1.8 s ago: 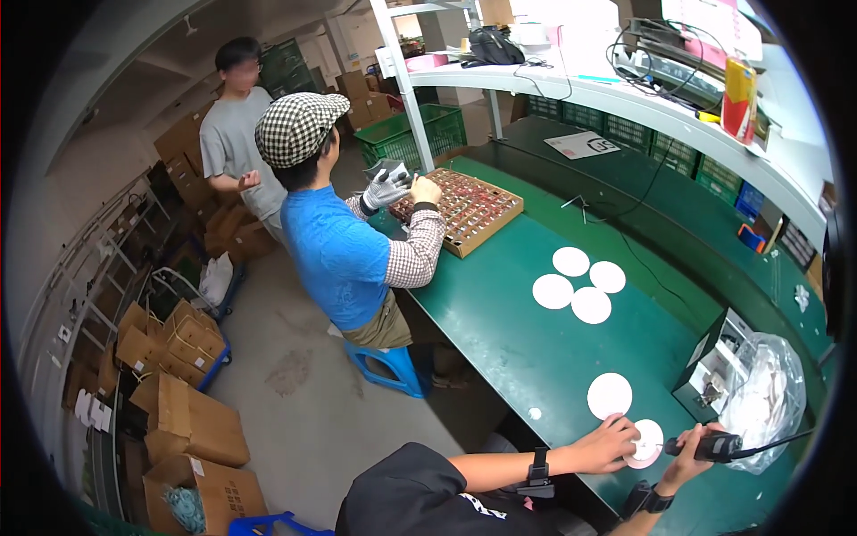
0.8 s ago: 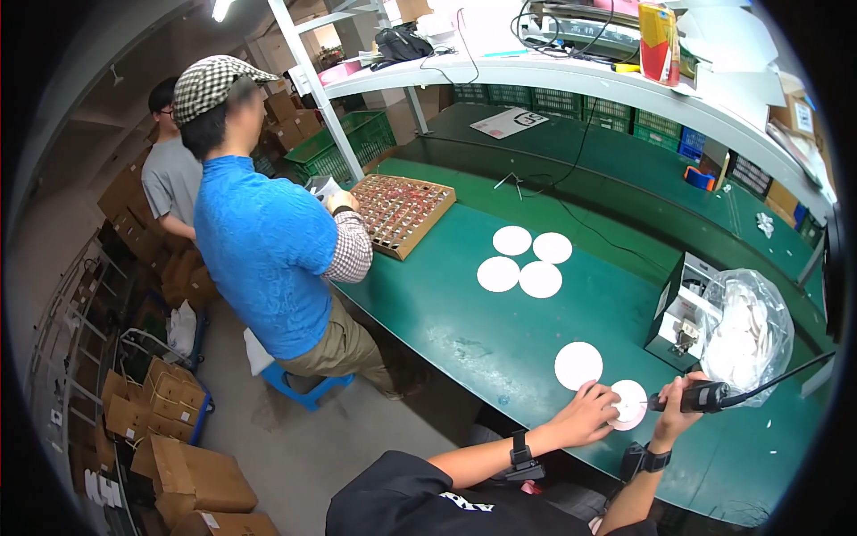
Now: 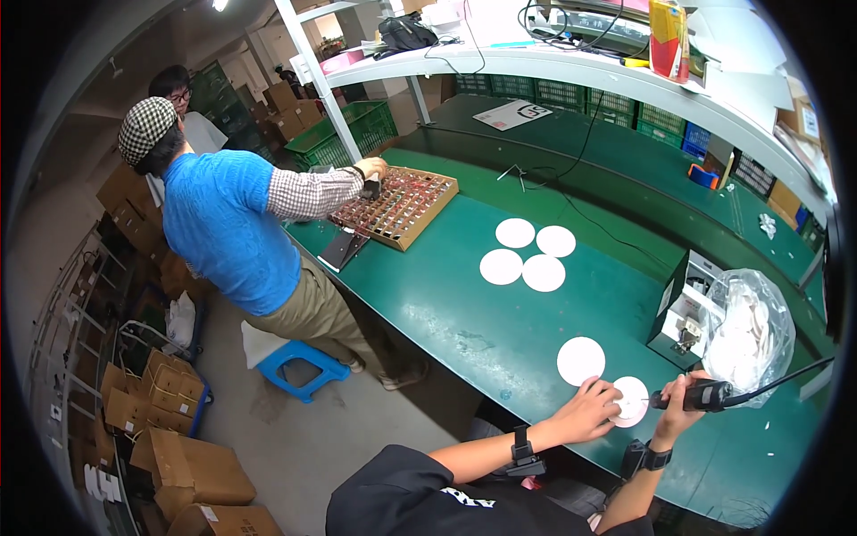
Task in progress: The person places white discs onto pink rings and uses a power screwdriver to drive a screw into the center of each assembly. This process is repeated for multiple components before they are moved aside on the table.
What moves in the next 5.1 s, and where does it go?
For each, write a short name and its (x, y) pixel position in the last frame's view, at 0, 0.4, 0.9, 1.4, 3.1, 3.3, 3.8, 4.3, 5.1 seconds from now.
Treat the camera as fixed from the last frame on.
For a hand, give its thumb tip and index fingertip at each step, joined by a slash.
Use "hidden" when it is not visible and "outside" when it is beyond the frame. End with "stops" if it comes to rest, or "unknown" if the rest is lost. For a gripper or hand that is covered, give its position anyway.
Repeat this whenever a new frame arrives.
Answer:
black power screwdriver: (696, 395) (696, 395) (696, 395) (699, 394) (697, 396) (697, 396) (697, 395) (698, 396) (727, 494)

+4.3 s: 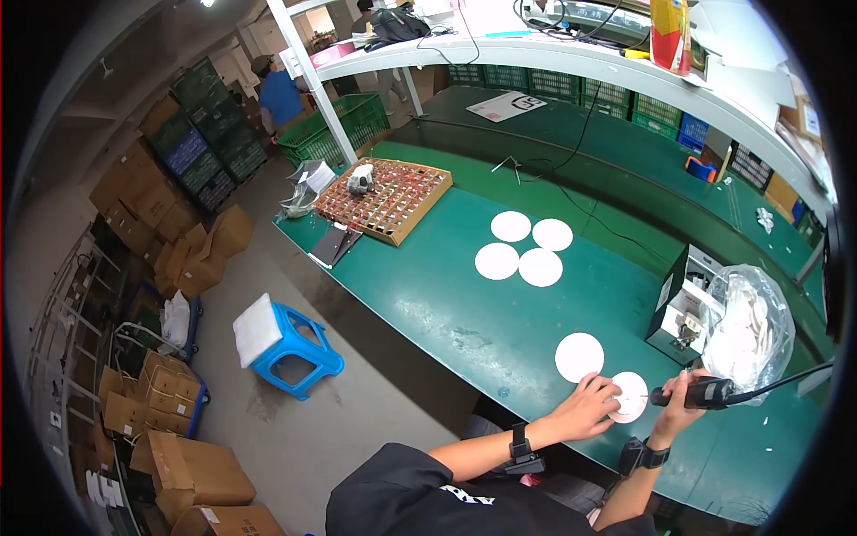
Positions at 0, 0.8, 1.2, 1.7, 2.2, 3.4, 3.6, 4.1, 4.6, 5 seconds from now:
black power screwdriver: (698, 394) (726, 493) outside (693, 515) (666, 462) (665, 482) (665, 479) (658, 480) (654, 474) (650, 471)
white disc on pink ring: (625, 397) (622, 396) (635, 426) hidden hidden hidden hidden hidden hidden hidden
white disc on pink ring: (580, 356) (580, 356) (580, 356) (582, 354) (579, 358) (584, 371) stops
left hand: (610, 421)/(615, 408) (599, 421)/(611, 408) (604, 453)/(622, 437) (579, 391)/(587, 363) (569, 386)/(576, 363) (571, 394)/(580, 384) (570, 396)/(581, 387) (565, 400)/(578, 387) (557, 398)/(571, 383) (558, 396)/(569, 380)
right hand: (683, 374)/(695, 370) (720, 473)/(737, 464) (714, 523)/(731, 515) (678, 501)/(696, 490) (626, 468)/(633, 463) (634, 473)/(640, 473) (635, 472)/(640, 473) (629, 471)/(637, 472) (623, 466)/(628, 469) (623, 464)/(624, 470)

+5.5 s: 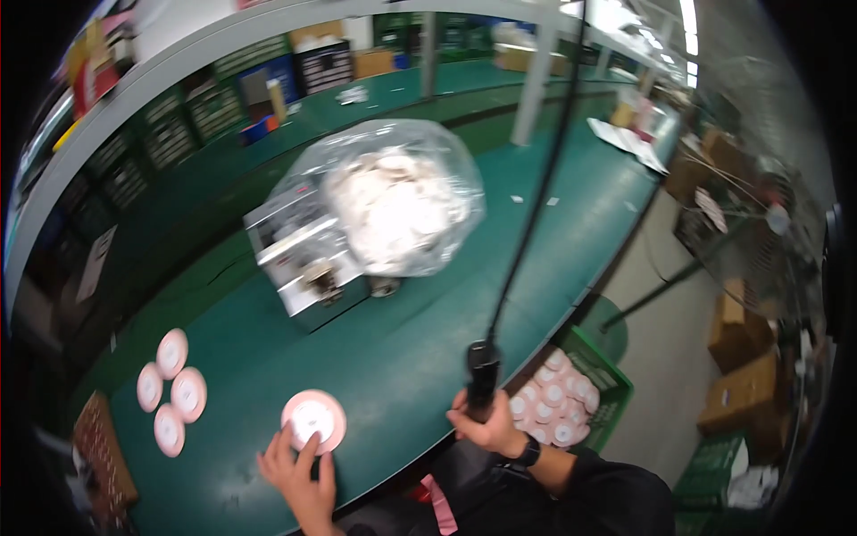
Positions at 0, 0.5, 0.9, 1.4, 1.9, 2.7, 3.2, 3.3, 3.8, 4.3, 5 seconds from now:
black power screwdriver: (481, 379) (477, 408) (309, 187) (317, 323) (327, 373) (308, 377) (319, 214) (313, 181) (348, 296) (350, 332) (352, 300)
white disc on pink ring: (313, 422) (320, 420) (319, 415) (330, 418) (332, 419) (330, 409) (333, 400) (333, 397) (345, 396) (347, 396) (351, 382)
left hand: (328, 460)/(318, 440) (337, 452)/(326, 434) (337, 444)/(327, 427) (347, 451)/(337, 433) (347, 453)/(338, 433) (367, 418)/(349, 403) (363, 420)/(354, 405) (359, 420)/(355, 405) (371, 421)/(356, 403) (372, 422)/(357, 403) (373, 401)/(367, 385)
right hand: (451, 416)/(455, 408) (462, 431)/(438, 385) (268, 190)/(280, 170) (284, 324)/(280, 285) (301, 400)/(291, 371) (290, 413)/(271, 380) (277, 243)/(275, 211) (274, 202)/(276, 175) (315, 318)/(309, 286) (324, 359)/(322, 334) (322, 318)/(324, 294)

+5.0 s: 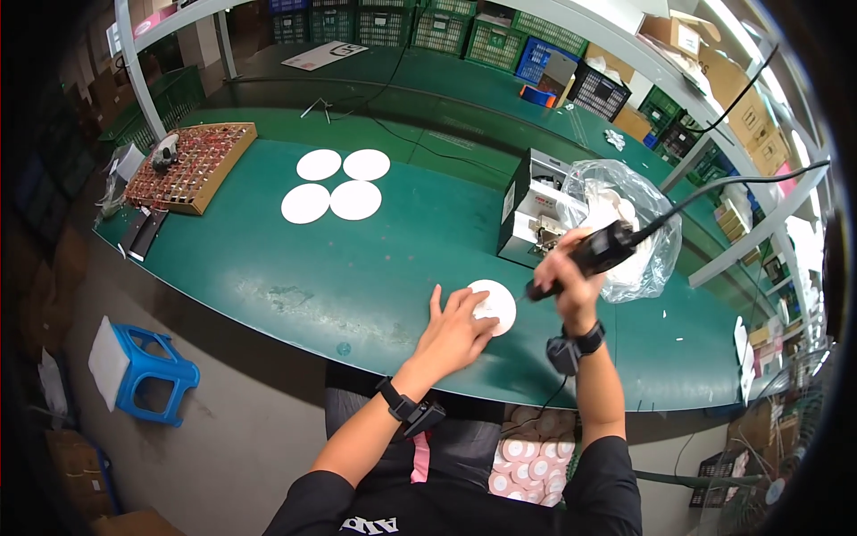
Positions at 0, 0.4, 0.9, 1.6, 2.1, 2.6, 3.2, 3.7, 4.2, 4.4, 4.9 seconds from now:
black power screwdriver: (585, 260) (596, 191) (617, 195) (589, 279) (581, 275) (634, 228) (608, 275) (588, 269) (588, 272) (606, 281) (651, 448)
white disc on pink ring: (487, 308) (495, 307) (495, 310) (494, 312) (496, 308) (501, 311) (501, 319) (500, 319) (501, 318) (504, 318) hidden
left hand: (487, 335)/(495, 320) (483, 332)/(492, 322) (487, 338)/(492, 325) (490, 345)/(496, 325) (490, 344)/(496, 324) (491, 344)/(497, 327) (493, 345)/(493, 336) (492, 346)/(494, 336) (489, 338)/(493, 316) (487, 342)/(494, 317) (454, 295)/(449, 259)
right hand: (560, 251)/(570, 241) (581, 173)/(587, 174) (593, 176)/(602, 176) (561, 271)/(569, 260) (552, 269)/(561, 266) (614, 205)/(619, 202) (589, 258)/(596, 239) (565, 261)/(569, 256) (562, 259)/(569, 259) (592, 268)/(600, 266) (647, 441)/(657, 429)

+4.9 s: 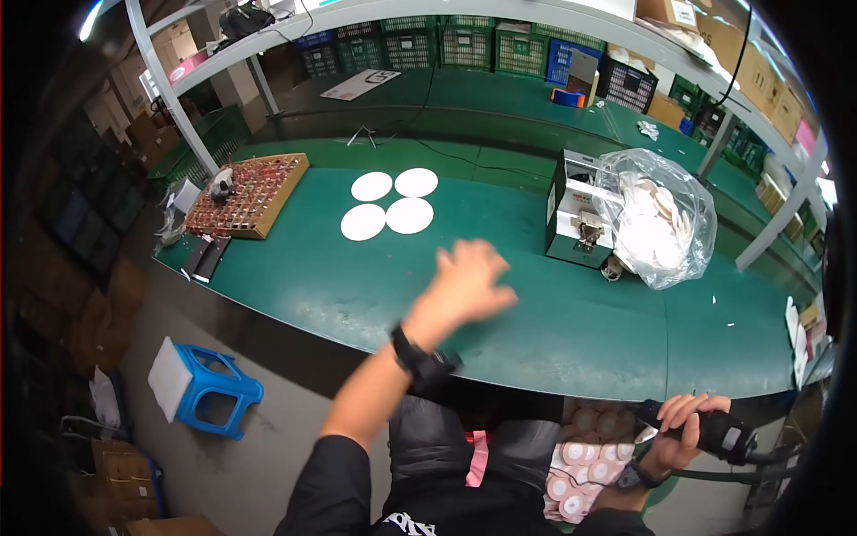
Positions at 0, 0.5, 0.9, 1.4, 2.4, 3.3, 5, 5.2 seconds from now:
black power screwdriver: (698, 429) (666, 433) (656, 416) (678, 384) (639, 276) (610, 268) (637, 293) (640, 285)
white disc on pink ring: (371, 186) (370, 189) (432, 224) (456, 252) stops
white disc on pink ring: (416, 182) (416, 184) (478, 237) (517, 282) (551, 334) (551, 333) (559, 329) (557, 329)
white disc on pink ring: (363, 221) (354, 225) (397, 266) (417, 295) stops
white disc on pink ring: (410, 214) (409, 217) (454, 278) (478, 318) (492, 325) stops
left hand: (505, 296)/(498, 263) (413, 210)/(401, 189) (462, 275)/(460, 245) (513, 336)/(513, 298) (540, 379)/(545, 351) (534, 376)/(541, 352) (532, 368)/(540, 343) (533, 368)/(539, 342)
right hand: (693, 421)/(703, 409) (654, 419)/(664, 412) (644, 402)/(655, 396) (661, 371)/(672, 361) (611, 268)/(616, 254) (576, 269)/(583, 263) (608, 288)/(613, 286) (619, 272)/(623, 269)

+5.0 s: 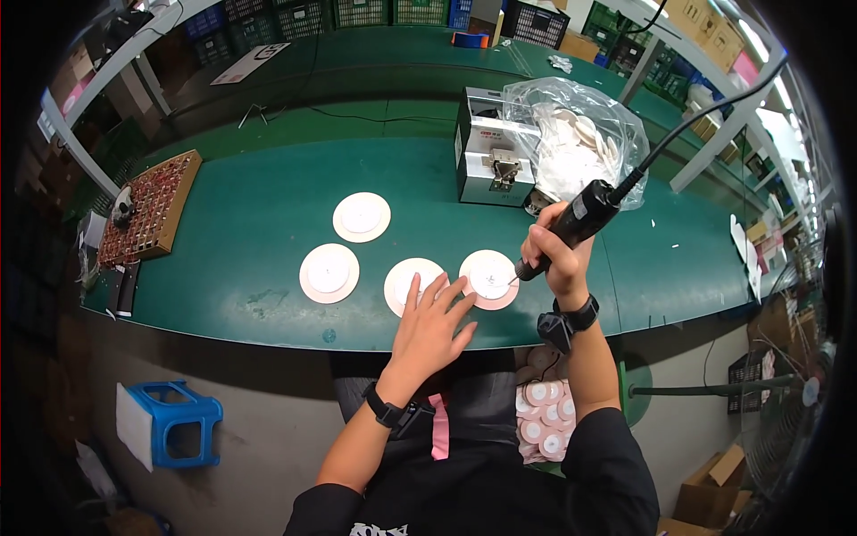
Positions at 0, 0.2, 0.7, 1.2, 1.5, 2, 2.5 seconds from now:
black power screwdriver: (570, 229) (573, 220) (538, 104) (593, 258) (563, 251) (546, 247) (582, 164)
right hand: (536, 228)/(542, 225) (546, 209)/(550, 205) (512, 94)/(515, 93) (559, 254)/(564, 227) (528, 251)/(534, 233) (506, 254)/(515, 248) (546, 150)/(550, 144)

